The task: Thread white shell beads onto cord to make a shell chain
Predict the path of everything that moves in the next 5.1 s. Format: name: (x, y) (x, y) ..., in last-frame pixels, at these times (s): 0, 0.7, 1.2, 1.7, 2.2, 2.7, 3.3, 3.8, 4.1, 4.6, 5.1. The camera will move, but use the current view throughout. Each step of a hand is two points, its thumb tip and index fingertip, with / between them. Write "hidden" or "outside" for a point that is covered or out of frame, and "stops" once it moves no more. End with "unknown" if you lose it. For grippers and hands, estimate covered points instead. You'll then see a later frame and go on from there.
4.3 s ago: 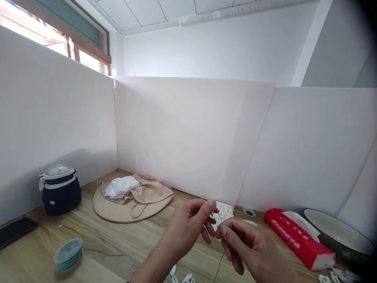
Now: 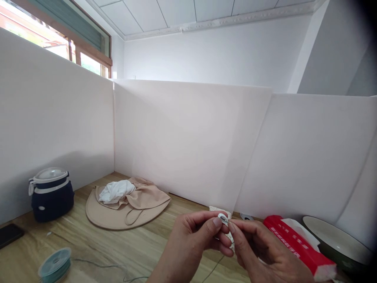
thin teal cord: hidden hidden (215, 269) (216, 256) (212, 263) (214, 273) (213, 270) (207, 264) (207, 262) (207, 261) (206, 257)
white oval shell bead: (223, 219) (224, 220) (222, 220) hidden hidden hidden (230, 236) (220, 226) (220, 223) (221, 218) (220, 218)
left hand: (225, 218)/(236, 220) (228, 220)/(240, 225) (226, 220)/(235, 218) (214, 214)/(218, 226) (217, 210)/(221, 221) (226, 221)/(233, 227) (236, 231)/(239, 228) (222, 216)/(221, 214) (221, 215)/(221, 213) (227, 222)/(228, 216) (227, 220)/(225, 218)

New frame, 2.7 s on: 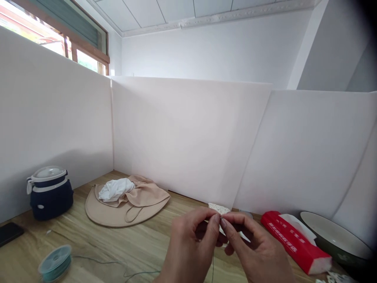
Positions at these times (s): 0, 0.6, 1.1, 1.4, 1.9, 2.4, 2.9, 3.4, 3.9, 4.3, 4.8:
thin teal cord: (213, 267) (211, 264) (206, 258) (205, 256) (206, 255) (205, 251) (204, 252) (205, 252) (205, 253) stops
white oval shell bead: hidden (228, 231) (219, 221) (219, 218) (220, 214) stops
left hand: (225, 216)/(231, 223) (235, 226)/(238, 223) (221, 211)/(220, 210) (220, 210)/(220, 209) (225, 217)/(227, 212) stops
right hand: (220, 218)/(222, 223) (241, 211)/(233, 216) (231, 218)/(225, 221) (226, 223)/(223, 223) (238, 215)/(231, 216) (246, 214)/(237, 220) (229, 219)/(228, 222) (229, 219)/(227, 224) (226, 218)/(226, 224) (227, 218)/(227, 222) (228, 220)/(226, 225)

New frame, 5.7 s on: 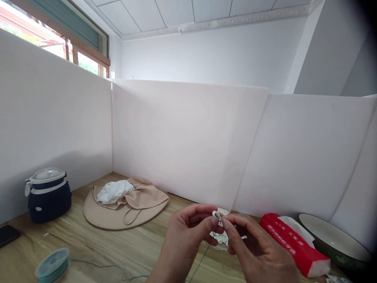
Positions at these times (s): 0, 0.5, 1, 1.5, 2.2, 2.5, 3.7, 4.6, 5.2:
thin teal cord: (203, 257) (203, 257) (203, 257) (202, 257) (204, 258) (205, 258) (207, 259) (206, 251) (210, 263)
white oval shell bead: (217, 216) (217, 217) (215, 216) (212, 218) (216, 220) (217, 217) (220, 220) (216, 223) (226, 234)
left hand: (222, 216)/(220, 212) (223, 218)/(220, 214) (220, 215)/(218, 209) (222, 216)/(222, 214) (218, 213)/(221, 216) (223, 218)/(220, 208) (227, 222)/(223, 213) (215, 210)/(217, 220) (225, 219)/(222, 215)
right hand: (225, 221)/(222, 223) (227, 220)/(222, 222) (231, 216)/(229, 219) (226, 218)/(227, 224) (227, 218)/(226, 222) (231, 218)/(230, 222) (225, 219)/(225, 221) (230, 220)/(227, 216) (225, 219)/(221, 222)

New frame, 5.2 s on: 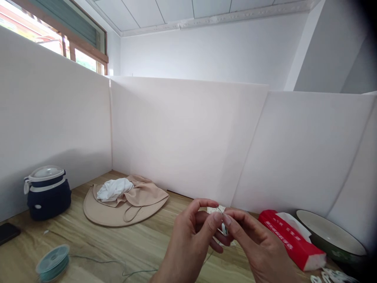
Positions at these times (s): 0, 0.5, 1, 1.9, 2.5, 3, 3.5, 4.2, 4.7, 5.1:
thin teal cord: (209, 257) (239, 242) (208, 281) (211, 248) outside (220, 260) (217, 256) (220, 251) stops
white oval shell bead: (224, 229) (227, 253) hidden hidden hidden hidden hidden hidden hidden hidden
white oval shell bead: hidden hidden outside (222, 262) (220, 233) (221, 217) (217, 211) (217, 207) stops
left hand: (224, 214)/(220, 211) (232, 247)/(237, 257) outside unknown
right hand: (223, 215)/(220, 217) (265, 208)/(262, 221) (247, 212)/(250, 222) (226, 244)/(229, 255) (230, 218)/(230, 228) (224, 211)/(225, 220) (225, 208)/(226, 213) (229, 211)/(230, 211) (227, 212)/(231, 225) (228, 214)/(231, 224)

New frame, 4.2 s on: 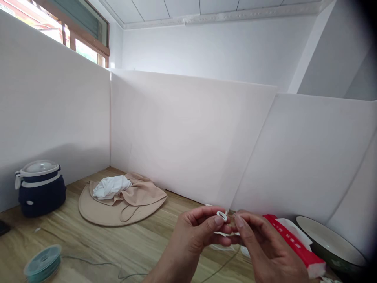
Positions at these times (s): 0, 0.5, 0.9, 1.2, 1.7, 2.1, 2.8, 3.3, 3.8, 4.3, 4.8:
thin teal cord: (225, 264) (223, 263) (224, 262) (219, 262) (219, 262) (217, 264) (215, 266) (211, 267) (213, 269) stops
white oval shell bead: (222, 215) (220, 213) (221, 214) (223, 217) (224, 218) (224, 217) (221, 225) (218, 222) (220, 226) (222, 224) (226, 220)
left hand: (226, 217)/(229, 215) (223, 214)/(227, 210) (224, 215)/(230, 211) (226, 219)/(232, 215) (225, 216)/(231, 213) (226, 215)/(231, 215) (221, 219)/(229, 227) (218, 214)/(225, 231) (219, 217)/(226, 236) (219, 220)/(235, 229) (223, 219)/(229, 228)
right hand: (235, 220)/(236, 220) (234, 222)/(237, 236) (235, 224)/(237, 235) (234, 225)/(233, 231) (232, 225)/(230, 231) (231, 224)/(229, 226) (225, 225)/(224, 235) (224, 225)/(219, 226) (223, 228)/(223, 229) (224, 227)/(221, 224) (230, 222)/(230, 221)

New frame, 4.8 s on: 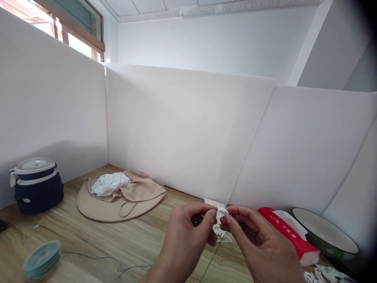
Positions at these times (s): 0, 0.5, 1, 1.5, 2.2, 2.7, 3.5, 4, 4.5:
thin teal cord: (211, 260) (207, 265) (203, 258) (203, 257) (219, 269) (212, 271) outside (141, 266) (140, 265)
white oval shell bead: (223, 211) (219, 212) (214, 212) (215, 211) (220, 211) (224, 210) (203, 262) outside outside
left hand: (220, 210)/(226, 220) (221, 210)/(222, 225) (212, 215)/(216, 222) (210, 213)/(211, 222) (215, 207)/(217, 214) (228, 215)/(227, 217) (209, 260)/(207, 259) outside outside
right hand: (227, 214)/(227, 213) (224, 217)/(221, 214) (219, 218)/(215, 216) (218, 214)/(217, 213) (215, 213)/(214, 215) (230, 209)/(228, 214) (218, 250)/(214, 253) unknown

